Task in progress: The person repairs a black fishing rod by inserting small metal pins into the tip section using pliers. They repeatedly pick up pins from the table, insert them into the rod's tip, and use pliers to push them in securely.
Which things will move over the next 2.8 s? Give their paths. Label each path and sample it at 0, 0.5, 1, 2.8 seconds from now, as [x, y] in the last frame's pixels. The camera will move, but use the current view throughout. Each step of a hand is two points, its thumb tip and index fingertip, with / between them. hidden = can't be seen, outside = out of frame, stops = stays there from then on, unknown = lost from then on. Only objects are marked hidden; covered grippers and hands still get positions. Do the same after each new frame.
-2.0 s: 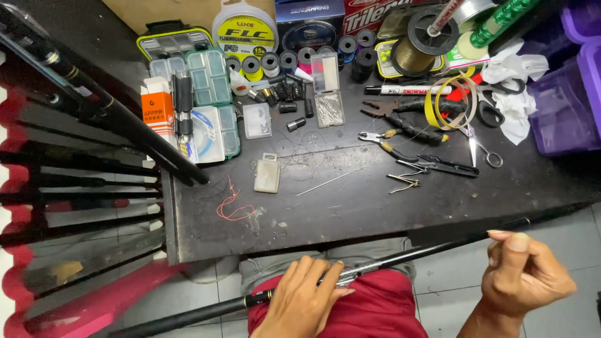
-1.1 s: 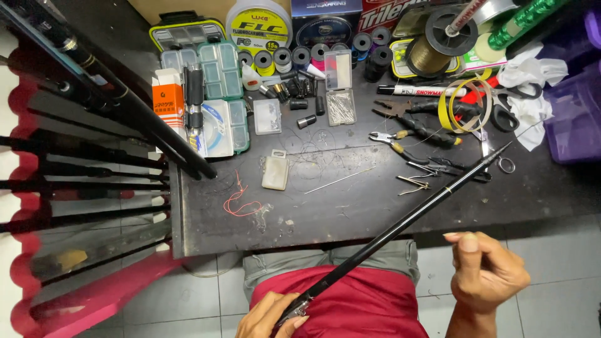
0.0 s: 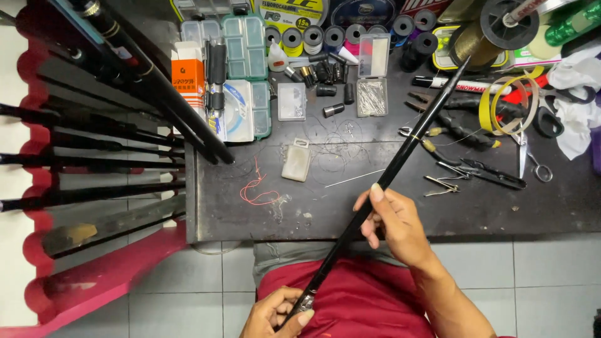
black telescopic fishing rod: [346, 240] [350, 223] [349, 226] [376, 235]
small white glue bottle: [276, 57] [276, 57] [276, 57] [310, 82]
left hand: [310, 314]/[310, 298] [305, 240]/[341, 259] [321, 250]/[342, 268] [334, 271]/[318, 294]
right hand: [375, 189]/[357, 210] [378, 163]/[363, 189] [373, 177]/[364, 204] [296, 83]/[321, 78]

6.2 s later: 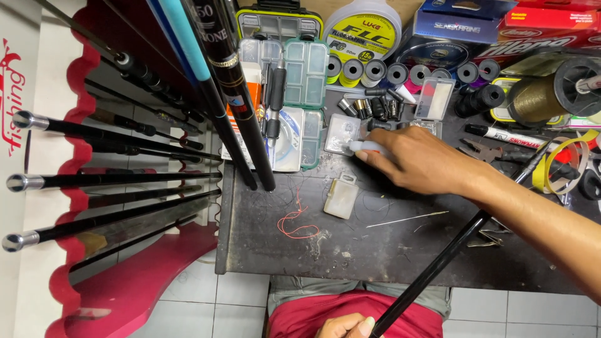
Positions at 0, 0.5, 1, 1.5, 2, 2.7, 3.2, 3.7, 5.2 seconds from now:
black telescopic fishing rod: [417, 284] [417, 285] [418, 291] [417, 297] [416, 299] [414, 300] [412, 296] [414, 296] [402, 291]
small white glue bottle: [370, 148] [368, 94] [329, 212] [325, 250] [331, 249] [354, 143] [341, 85] [336, 88] [339, 90]
left hand: [372, 319]/outside [372, 318]/outside [375, 322]/outside [376, 326]/outside [375, 328]/outside [375, 328]/outside [372, 325]/outside [374, 326]/outside [373, 318]/[389, 337]
right hand: [361, 157]/[376, 154] [362, 100]/[365, 99] [329, 223]/[318, 211] [331, 263]/[320, 245] [337, 263]/[327, 242] [345, 155]/[348, 144] [340, 94]/[342, 85] [331, 97]/[335, 84] [515, 245]/[509, 230]

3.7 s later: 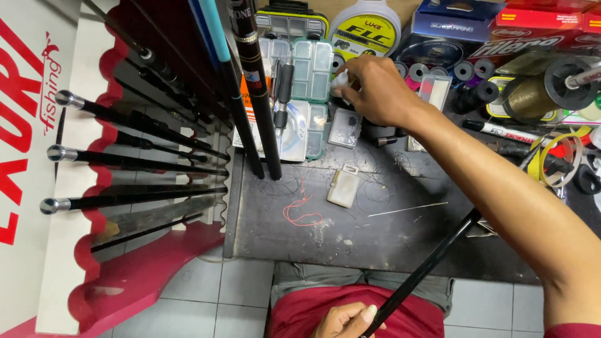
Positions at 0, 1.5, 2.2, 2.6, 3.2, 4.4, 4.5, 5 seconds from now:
black telescopic fishing rod: [413, 280] [402, 274] [411, 267] [414, 263] stops
large silver nail clipper: hidden [503, 213] [468, 209] [429, 164] [427, 159] [426, 160] [426, 160] [420, 158]
left hand: [374, 307]/[382, 328] [373, 299]/[389, 319] [378, 288]/[399, 305] [386, 286]/[403, 305] [385, 285]/[404, 303] [385, 286]/[402, 305] stops
right hand: [335, 91]/[338, 78] [510, 232]/[505, 219] [473, 204]/[474, 206] [436, 176]/[441, 152] [430, 172]/[437, 155] [427, 170]/[435, 160] [428, 171]/[435, 160] [423, 163]/[435, 156]

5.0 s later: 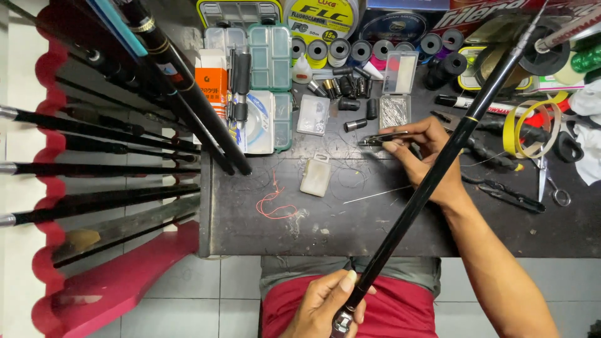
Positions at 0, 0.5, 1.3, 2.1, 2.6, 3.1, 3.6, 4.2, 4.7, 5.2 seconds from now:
black telescopic fishing rod: [385, 251] [382, 248] [378, 246] [371, 234] [399, 218] [413, 205] stops
large silver nail clipper: [383, 139] [330, 124] [320, 123] [355, 137] [460, 192] [490, 239] [461, 266] [439, 274] [434, 273] [433, 272]
left hand: [351, 277]/[372, 294] [348, 275]/[367, 292] [343, 275]/[364, 291] [338, 260]/[366, 276] [365, 245]/[394, 259] [380, 238]/[404, 249] [380, 235]/[403, 248] [383, 234]/[391, 265] [383, 233]/[390, 267] [379, 248]/[402, 244]
right hand: [387, 145]/[398, 136] [325, 130]/[334, 120] [316, 129]/[321, 119] [352, 143]/[362, 136] [458, 199]/[482, 197] [485, 253]/[521, 249] [456, 283]/[497, 278] [437, 288]/[473, 281] [430, 288]/[466, 286] [427, 286]/[463, 282]

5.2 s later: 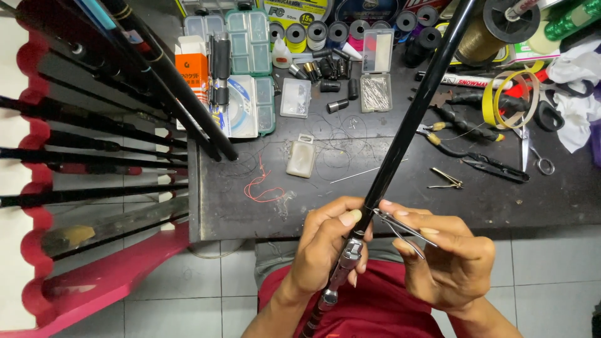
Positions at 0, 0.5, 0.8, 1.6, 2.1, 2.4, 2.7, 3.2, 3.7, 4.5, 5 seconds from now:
black telescopic fishing rod: [388, 169] [388, 169] [388, 169] [388, 168] [388, 168] [387, 169] [386, 169] [387, 170] [388, 175] [354, 216] [340, 237]
large silver nail clipper: [404, 230] [403, 228] [403, 228] [402, 227] [404, 226] [441, 214] [452, 206] [448, 207] [454, 202] hidden hidden
left hand: [354, 214]/[378, 210] [367, 224]/[381, 212] [370, 221]/[382, 210] [369, 217]/[381, 211] [369, 217]/[381, 210] [368, 217]/[383, 210] [353, 211]/[384, 207] [343, 207]/[383, 209] [342, 209]/[381, 216] [311, 250]/[345, 261] [322, 210]/[338, 217]
right hand: [401, 245]/[430, 234] [403, 245]/[431, 234] [403, 245]/[431, 234] [400, 243]/[428, 233] [400, 243]/[429, 229] [432, 233]/[476, 221] [444, 225]/[483, 213] [441, 224]/[480, 214] [460, 206]/[467, 183] [368, 190]/[357, 211] [352, 218]/[346, 240]

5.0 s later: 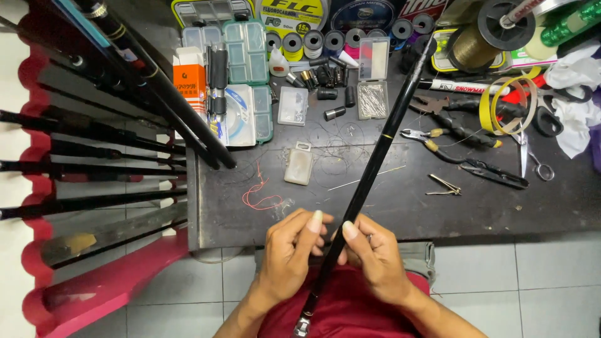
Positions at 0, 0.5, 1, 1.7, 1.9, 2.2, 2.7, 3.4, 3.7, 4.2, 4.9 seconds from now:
black telescopic fishing rod: [336, 246] [318, 261] [289, 267] [271, 278] [268, 276] [266, 274] [265, 270] [266, 269] [267, 270] [266, 271] [259, 271]
large silver nail clipper: hidden hidden [340, 257] [373, 134] [366, 123] [366, 123] [363, 121] [363, 120] [363, 120] [356, 112] [301, 102]
left hand: [317, 220]/[334, 226] [365, 145]/[369, 117] [326, 175]/[337, 148] [288, 209]/[297, 184] [286, 205]/[294, 181] [284, 203]/[291, 179] [282, 200]/[289, 177] [283, 200]/[290, 176] [283, 199]/[290, 176] [284, 199]/[292, 176] [270, 195]/[279, 172]
right hand: [347, 227]/[342, 249] [326, 251]/[327, 271] [324, 260]/[331, 251] [375, 139]/[383, 116] [371, 134]/[382, 113] [370, 133]/[378, 115] [364, 132]/[375, 117] [363, 132]/[374, 118] [363, 130]/[373, 119] [356, 119]/[373, 110] [298, 108]/[308, 100]

